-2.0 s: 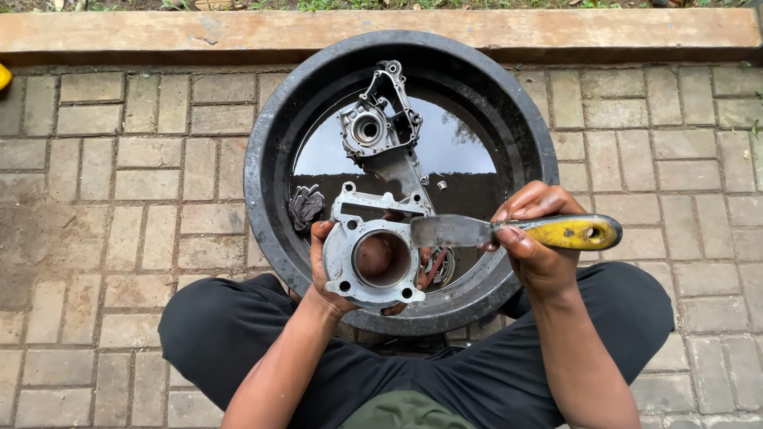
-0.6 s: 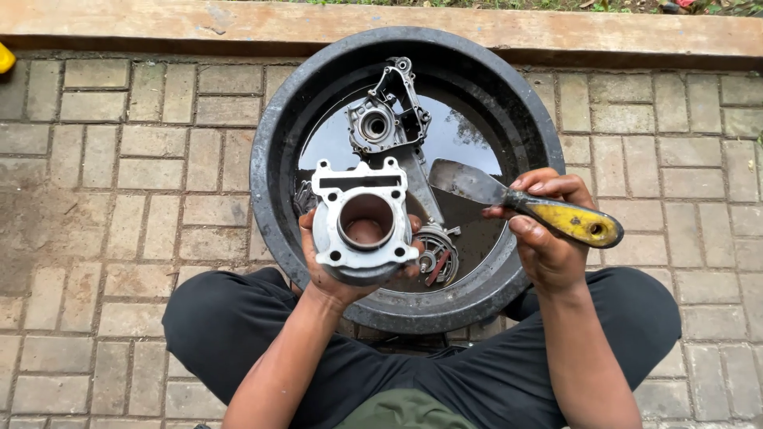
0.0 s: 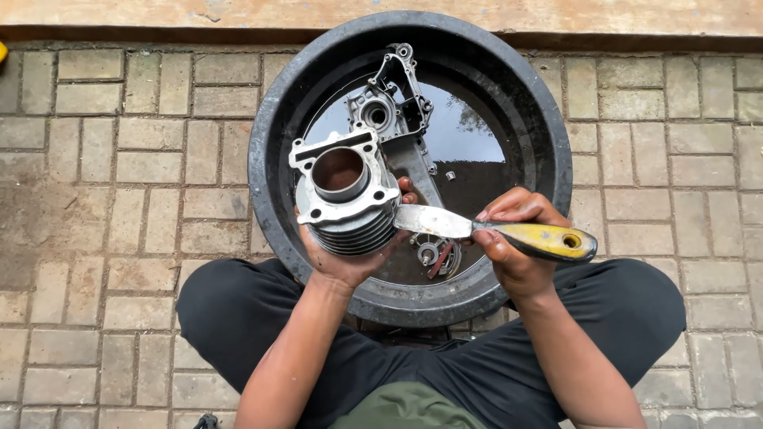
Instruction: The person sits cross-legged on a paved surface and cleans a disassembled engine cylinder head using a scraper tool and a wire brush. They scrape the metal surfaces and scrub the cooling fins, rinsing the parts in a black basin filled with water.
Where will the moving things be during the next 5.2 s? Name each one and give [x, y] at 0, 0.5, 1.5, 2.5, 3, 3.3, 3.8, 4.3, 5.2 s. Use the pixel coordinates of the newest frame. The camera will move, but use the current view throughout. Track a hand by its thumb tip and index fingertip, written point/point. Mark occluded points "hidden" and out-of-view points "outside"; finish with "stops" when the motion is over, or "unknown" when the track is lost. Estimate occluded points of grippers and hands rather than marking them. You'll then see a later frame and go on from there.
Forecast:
finned metal engine cylinder: [346, 193] [349, 178] [358, 189] [360, 196] [362, 197] [364, 196] [355, 187] [293, 190] [215, 237]
yellow-handled scraper: [496, 232] [489, 253] [525, 235] [513, 269] [511, 276] [505, 281] [541, 250] [446, 201] hidden
left hand: [299, 187]/[384, 173] [302, 180]/[394, 154] [324, 171]/[406, 155] [345, 167]/[411, 162] [336, 173]/[412, 163] [344, 170]/[414, 165] [308, 175]/[414, 160] [241, 208]/[303, 164] [149, 264]/[213, 212]
right hand: [477, 231]/[510, 228] [464, 251]/[501, 250] [509, 227]/[529, 226] [477, 259]/[509, 258] [474, 274]/[507, 267] [468, 272]/[503, 276] [518, 238]/[545, 238] [431, 210]/[443, 193] [289, 212]/[288, 200]

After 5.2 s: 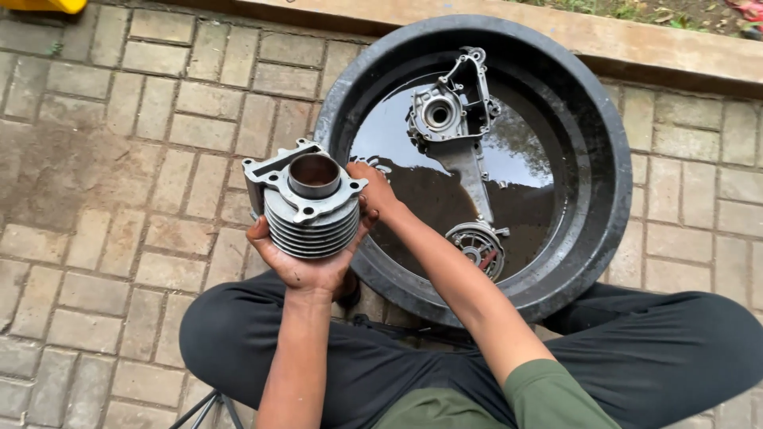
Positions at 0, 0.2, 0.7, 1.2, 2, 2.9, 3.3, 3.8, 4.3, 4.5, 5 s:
finned metal engine cylinder: [306, 199] [294, 198] [304, 199] [444, 220] [480, 219] [487, 212] [490, 210] stops
left hand: [254, 212]/[305, 174] [241, 210]/[294, 172] [257, 213]/[301, 170] [401, 222]/[441, 200] [486, 225]/[454, 203] [490, 216]/[463, 203] [494, 205]/[463, 201] [435, 196]/[424, 185] [420, 184]/[405, 177] [411, 179]/[398, 175] [414, 181]/[407, 178]
right hand: [348, 192]/[349, 180] [332, 189]/[335, 180] [350, 190]/[348, 164] [473, 221]/[453, 204] [482, 227]/[494, 207] [489, 214]/[500, 209] [489, 207]/[505, 205] [530, 200]/[532, 208] [419, 198]/[418, 193] [415, 182]/[422, 177] [421, 179]/[428, 175]

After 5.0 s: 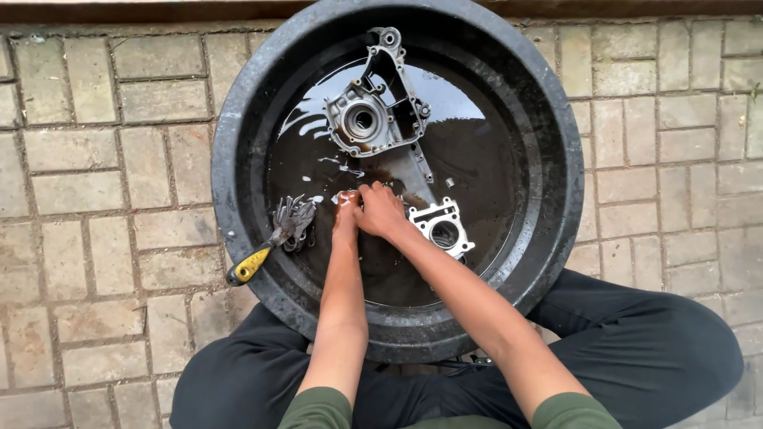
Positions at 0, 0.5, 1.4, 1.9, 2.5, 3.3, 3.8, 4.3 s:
small dark part: hidden [343, 205] [420, 263] [424, 284] [420, 287] [421, 285] [421, 287] [415, 281]
left hand: [352, 195]/[344, 190] [347, 208]/[344, 199] [424, 276]/[428, 264] [427, 300]/[430, 285] [427, 301]/[427, 291] [431, 302]/[430, 289] [438, 304]/[439, 296] [431, 291]/[426, 291]
right hand: [356, 210]/[363, 199] [430, 216]/[427, 193] [436, 272]/[429, 261] [425, 288]/[431, 285] [429, 285]/[442, 282] [429, 285]/[430, 289] [430, 286]/[435, 295] [426, 282]/[430, 287]

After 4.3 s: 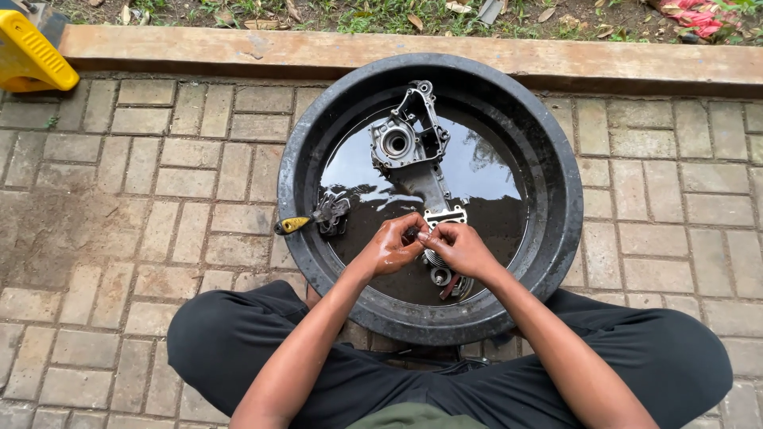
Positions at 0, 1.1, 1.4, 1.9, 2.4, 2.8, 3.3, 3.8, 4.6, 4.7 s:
right hand: [424, 240]/[429, 248] [427, 232]/[435, 249] [430, 222]/[435, 249] [429, 224]/[439, 248] [426, 235]/[435, 246] [426, 233]/[435, 252] [429, 235]/[438, 253] stops

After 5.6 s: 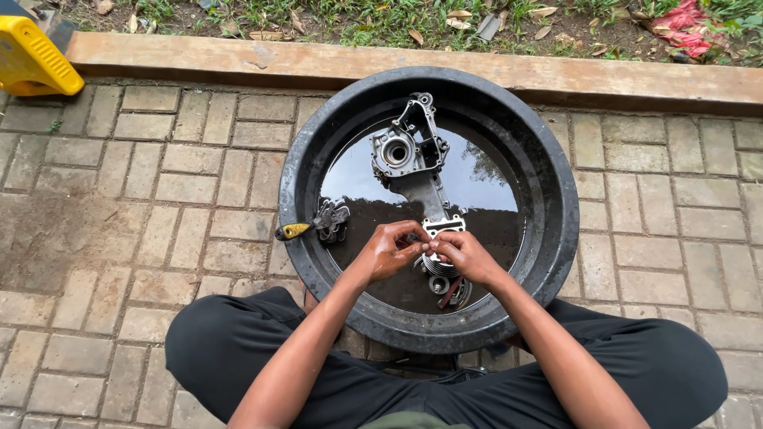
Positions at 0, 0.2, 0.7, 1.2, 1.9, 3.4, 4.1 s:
right hand: [428, 244]/[437, 261] [428, 244]/[437, 261] [426, 243]/[435, 262] [430, 243]/[438, 260] [431, 249]/[430, 258] [425, 256]/[428, 258] [421, 258]/[427, 260]

